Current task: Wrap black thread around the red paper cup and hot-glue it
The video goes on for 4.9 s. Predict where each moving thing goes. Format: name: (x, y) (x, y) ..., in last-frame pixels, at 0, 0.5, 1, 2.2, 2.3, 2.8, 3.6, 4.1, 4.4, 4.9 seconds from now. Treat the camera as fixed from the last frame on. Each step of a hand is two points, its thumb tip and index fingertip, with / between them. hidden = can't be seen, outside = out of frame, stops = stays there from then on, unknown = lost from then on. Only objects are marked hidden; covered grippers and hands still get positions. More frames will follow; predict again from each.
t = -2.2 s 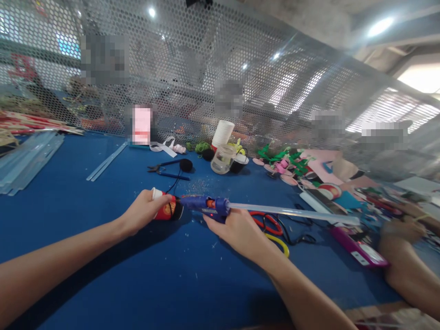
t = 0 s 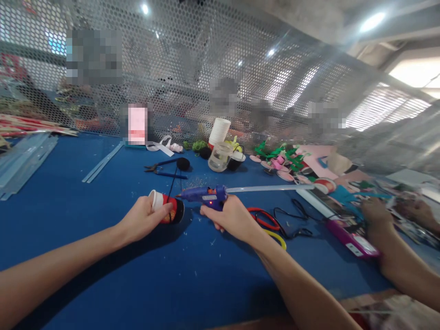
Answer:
red paper cup: (168, 209) (169, 207) (170, 210) (174, 218) (175, 218) (175, 220) (174, 221) (174, 221) (174, 221) (165, 206)
blue hot glue gun: (206, 195) (224, 177) (234, 190) stops
black thread: (173, 182) (173, 182) (173, 182) (191, 195) (191, 195) (188, 197) (186, 194) (187, 194) (187, 194) (187, 187)
left hand: (174, 205)/(159, 218) (173, 205)/(155, 216) (174, 208)/(159, 219) (179, 211)/(165, 222) (180, 212)/(166, 224) (179, 219)/(167, 232) (179, 224)/(161, 237) (178, 226)/(162, 239) (178, 225)/(162, 238) (172, 199)/(171, 207)
right hand: (205, 207)/(208, 213) (224, 181)/(226, 191) unknown

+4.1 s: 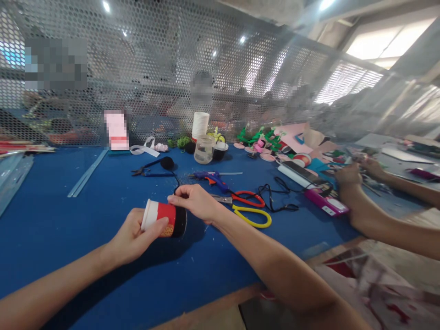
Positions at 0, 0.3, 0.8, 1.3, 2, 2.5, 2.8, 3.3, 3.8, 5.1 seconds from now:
red paper cup: (165, 219) (165, 219) (154, 207) (158, 207) (163, 216) (162, 215) (159, 210) stops
blue hot glue gun: (212, 179) (212, 179) (212, 179) (212, 179) (212, 179) (212, 179) (212, 179) (205, 163) (192, 190) (180, 209)
black thread: (175, 192) (176, 192) (174, 185) (177, 191) (163, 186) stops
left hand: (169, 223)/(155, 238) (169, 222)/(156, 237) (160, 199)/(160, 207) (164, 201)/(165, 210) (170, 207)/(162, 222) (169, 205)/(157, 221) (165, 202)/(150, 218) (165, 203)/(147, 218) (163, 201)/(151, 217) (163, 199)/(155, 213)
right hand: (167, 198)/(176, 205) (166, 198)/(176, 206) (174, 186)/(179, 201) (172, 201)/(182, 208) (181, 202)/(170, 197) (191, 183)/(184, 185) (220, 174)/(219, 175) (211, 180)/(212, 175) (198, 205)/(203, 211) (201, 215)/(196, 217)

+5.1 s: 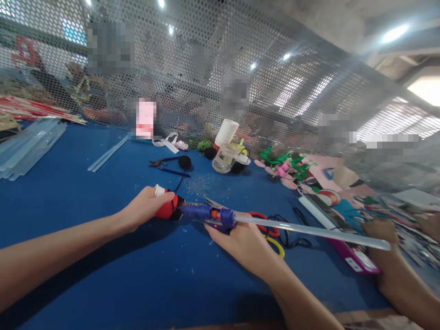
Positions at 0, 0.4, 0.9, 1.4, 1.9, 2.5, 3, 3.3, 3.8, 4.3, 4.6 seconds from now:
blue hot glue gun: (210, 214) (208, 217) (213, 208) (215, 204) (216, 202) (212, 212) (209, 217) (218, 202) (221, 183) (233, 191) (233, 191)
black thread: (179, 182) (179, 182) (179, 182) (179, 182) (179, 182) (179, 182) (179, 182) (179, 182) (179, 182) (178, 183) (187, 188)
left hand: (176, 194)/(164, 206) (176, 194)/(166, 207) (178, 197)/(160, 208) (177, 200)/(157, 210) (176, 201)/(157, 210) (177, 197)/(159, 208) (176, 196)/(163, 209) (176, 197)/(158, 208) (176, 204)/(156, 213) (176, 206)/(158, 216) (178, 202)/(161, 213)
right hand: (212, 223)/(206, 223) (212, 225)/(211, 230) (211, 217)/(208, 218) (212, 215)/(210, 221) (213, 213)/(222, 224) (212, 221)/(210, 223) (213, 226)/(205, 225) (212, 215)/(216, 221) (221, 186)/(223, 196) (175, 188)/(176, 201) (183, 183)/(183, 188)

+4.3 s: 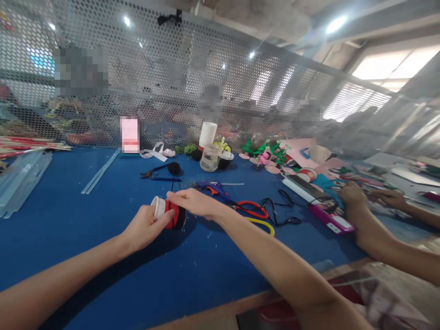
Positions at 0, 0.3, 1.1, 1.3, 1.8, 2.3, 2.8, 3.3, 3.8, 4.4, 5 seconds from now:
black thread: (171, 191) (180, 193) (183, 195) (181, 194) (179, 192) (179, 193) (169, 189) stops
left hand: (173, 212)/(158, 225) (174, 208)/(160, 221) (176, 214)/(162, 227) (174, 214)/(161, 229) (173, 218)/(159, 231) (172, 219)/(159, 232) (171, 213)/(164, 226) (173, 204)/(173, 214) (177, 210)/(169, 222) (172, 206)/(162, 218) (170, 203)/(159, 215)
right hand: (169, 195)/(172, 208) (175, 190)/(177, 195) (178, 189)/(181, 196) (177, 191)/(179, 199) (174, 196)/(181, 204) (172, 198)/(181, 206) (184, 200)/(175, 208) (178, 225)/(175, 201) (184, 205)/(171, 204) (218, 196)/(218, 195) (204, 202)/(202, 204)

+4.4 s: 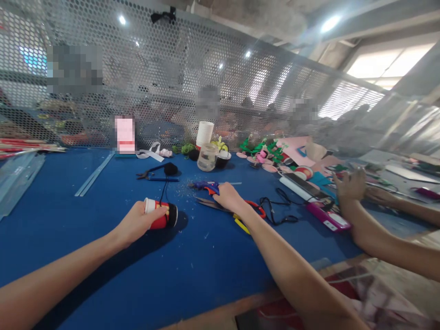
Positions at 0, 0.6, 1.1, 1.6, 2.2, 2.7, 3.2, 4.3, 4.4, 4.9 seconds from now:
blue hot glue gun: (210, 187) (203, 188) (196, 202) (196, 208) (194, 213) (193, 217) (197, 212) (199, 202) stops
left hand: (168, 207)/(158, 220) (166, 204)/(155, 217) (166, 203)/(156, 216) (166, 203)/(160, 216) (166, 202)/(165, 213) (165, 200)/(166, 211) (166, 205)/(159, 217) (167, 208)/(152, 220) stops
right hand: (215, 195)/(215, 195) (200, 202)/(198, 204) (195, 215)/(206, 226) (197, 219)/(198, 224) (199, 220)/(193, 218) (200, 224)/(197, 227) (201, 222)/(203, 226) (200, 214)/(209, 221) stops

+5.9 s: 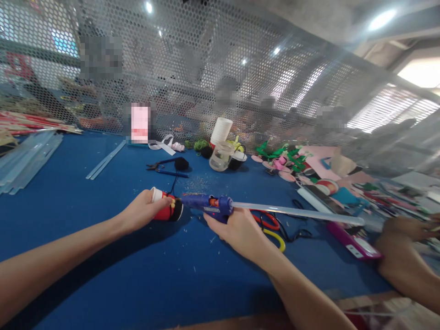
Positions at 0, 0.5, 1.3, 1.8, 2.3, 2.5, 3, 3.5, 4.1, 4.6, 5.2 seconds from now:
red paper cup: (166, 206) (167, 207) (166, 206) (165, 205) (165, 205) (165, 205) (165, 205) (167, 205) (169, 209) (172, 213) (168, 214)
blue hot glue gun: (209, 204) (208, 202) (206, 212) (204, 216) (203, 217) (201, 219) (202, 216) (225, 181) (216, 183) (223, 187) (223, 187)
black thread: (174, 183) (174, 183) (174, 183) (174, 183) (174, 183) (174, 183) (174, 183) (174, 183) (174, 183) (172, 187) (190, 191)
left hand: (173, 199)/(161, 210) (174, 200)/(161, 210) (174, 198)/(162, 210) (173, 198)/(164, 209) (172, 197)/(166, 208) (173, 197)/(167, 208) (172, 197)/(166, 208) (174, 198)/(161, 210) (176, 203)/(159, 215) (178, 210)/(164, 220) (177, 204)/(171, 212)
right hand: (209, 213)/(212, 223) (207, 214)/(212, 223) (211, 221)/(212, 226) (210, 225)/(204, 223) (210, 224)/(206, 225) (209, 225)/(206, 226) (209, 224)/(205, 224) (221, 187)/(220, 193) (215, 181)/(223, 193) (167, 191)/(168, 199) (189, 181)/(192, 189)

